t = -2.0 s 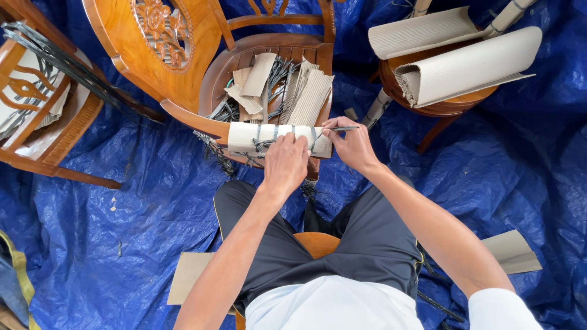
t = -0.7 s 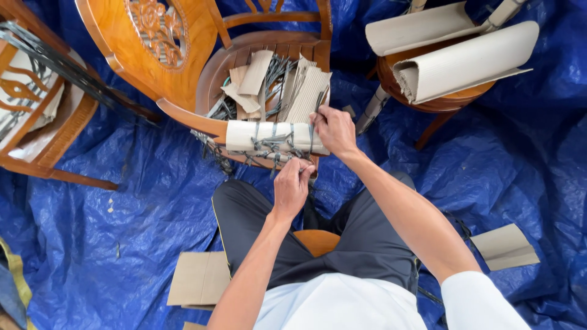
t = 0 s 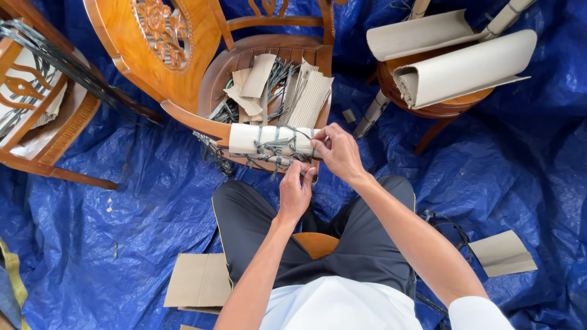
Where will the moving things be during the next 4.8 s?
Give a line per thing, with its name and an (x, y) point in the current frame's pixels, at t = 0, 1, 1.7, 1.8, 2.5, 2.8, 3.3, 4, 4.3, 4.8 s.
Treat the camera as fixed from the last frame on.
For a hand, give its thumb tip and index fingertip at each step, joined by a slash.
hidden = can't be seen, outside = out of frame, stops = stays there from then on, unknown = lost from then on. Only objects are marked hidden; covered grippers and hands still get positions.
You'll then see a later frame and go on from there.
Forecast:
left hand: (314, 167)/(309, 171) (317, 130)/(312, 131) (310, 147)/(310, 132) (311, 147)/(307, 133) (307, 141)/(307, 139) (302, 133)/(300, 133) (244, 169)/(240, 164) (236, 147)/(216, 139) (232, 139)/(210, 126) (231, 101)/(226, 103)
right hand: (312, 143)/(316, 139) (314, 149)/(315, 147) (315, 148)/(316, 149) (316, 150)/(315, 148) (316, 145)/(319, 141) (323, 159)/(326, 157) (334, 158)/(344, 141) (311, 142)/(317, 120) (350, 136)/(338, 132) (348, 114)/(341, 113)

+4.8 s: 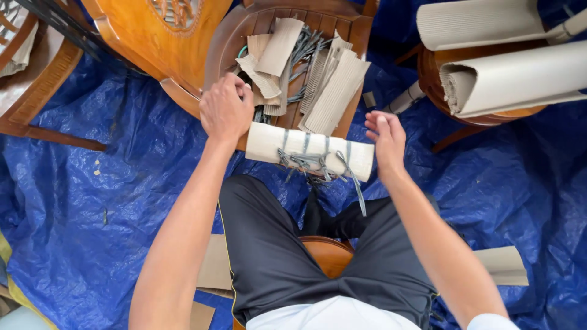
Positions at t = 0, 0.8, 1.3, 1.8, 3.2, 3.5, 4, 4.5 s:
gray plastic tie string: hidden hidden hidden (309, 94) hidden hidden (271, 118) (290, 124)
left hand: (247, 85)/(241, 87) (245, 94)/(243, 102) (249, 95)/(246, 104) (248, 97)/(245, 104) (269, 150)/(262, 138) (272, 149)/(265, 137) (265, 153)/(257, 143) (265, 175)/(264, 178)
right hand: (381, 117)/(371, 113) (312, 78)/(308, 75) (307, 85)/(303, 80) (325, 90)/(333, 87) (285, 123)/(279, 122) (280, 129)/(277, 129) (273, 119)/(276, 119) (290, 119)/(274, 121)

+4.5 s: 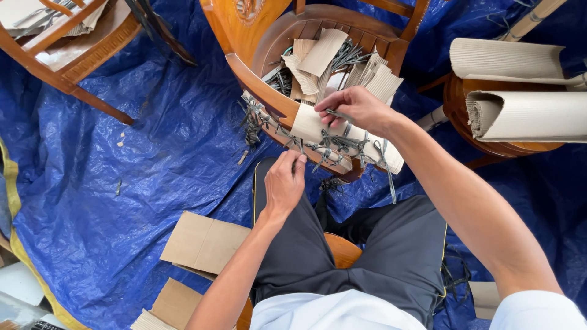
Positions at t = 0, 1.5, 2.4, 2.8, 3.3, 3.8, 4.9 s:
gray plastic tie string: (332, 114) (302, 115) (300, 127) (304, 125) (305, 122) (306, 123) (300, 124)
left hand: (303, 155)/(300, 159) (307, 116)/(299, 114) (294, 129)/(297, 122) (289, 137)/(284, 140) (288, 138)/(291, 144) (291, 140)/(292, 146) (303, 125)/(295, 127)
right hand: (332, 111)/(317, 110) (302, 129)/(305, 130) (310, 136)/(308, 128) (314, 116)/(317, 111) (312, 100)/(316, 110) (305, 122)/(309, 122) (300, 124)/(303, 125)

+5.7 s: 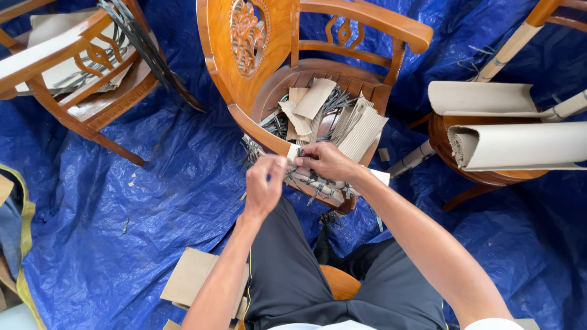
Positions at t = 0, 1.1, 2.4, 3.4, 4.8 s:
right hand: (296, 161)/(296, 164) (294, 165)/(301, 160) (295, 162)/(295, 155) (292, 167)/(295, 161) (294, 188)/(296, 179)

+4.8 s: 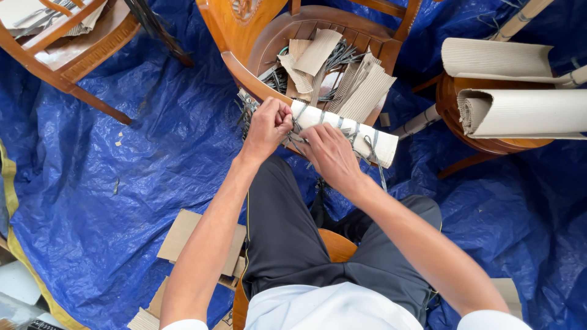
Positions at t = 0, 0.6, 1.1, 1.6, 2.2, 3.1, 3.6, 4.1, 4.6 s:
carved wooden armchair: (293, 58) (293, 58) (293, 58) (293, 58) (293, 58) (300, 63) (302, 63) (318, 72) (324, 80)
gray plastic tie string: (296, 125) (309, 120) stops
left hand: (292, 118)/(288, 114) (291, 176)/(291, 168) (291, 180)/(292, 174) (385, 244)/(385, 238) (415, 288)/(417, 274) (218, 27)/(185, 8) (229, 14)/outside (274, 72)/(258, 48) (294, 93)/(272, 66)
right hand: (304, 148)/(307, 140) (358, 216)/(358, 215) (355, 212)/(354, 212) (350, 216)/(350, 213) (346, 219)/(347, 217) (397, 159)/(376, 159) (407, 151)/(394, 152) (457, 160)/(443, 162) (508, 139)/(493, 142)

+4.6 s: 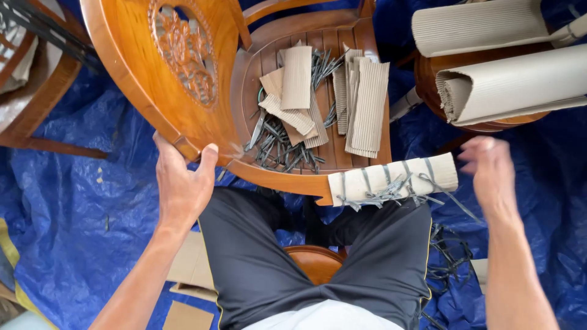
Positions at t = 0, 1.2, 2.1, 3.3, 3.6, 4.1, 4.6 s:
carved wooden armchair: (271, 92) (260, 106) (278, 113) (266, 92) stops
brown cardboard sheet: (283, 103) (280, 111) (360, 143) (282, 188) (291, 188) (295, 183) (300, 184)
left hand: (210, 144)/(177, 119) (204, 144)/(151, 115) (218, 144)/(170, 123) (271, 186)/(262, 169) (292, 200)/(280, 166) (295, 190)/(275, 168) (288, 194)/(283, 170)
right hand: (477, 141)/(464, 143) (291, 135)/(306, 105) (402, 135)/(397, 121) (291, 205)/(305, 160) (297, 200)/(307, 172) (297, 195)/(311, 176) (295, 204)/(304, 170)

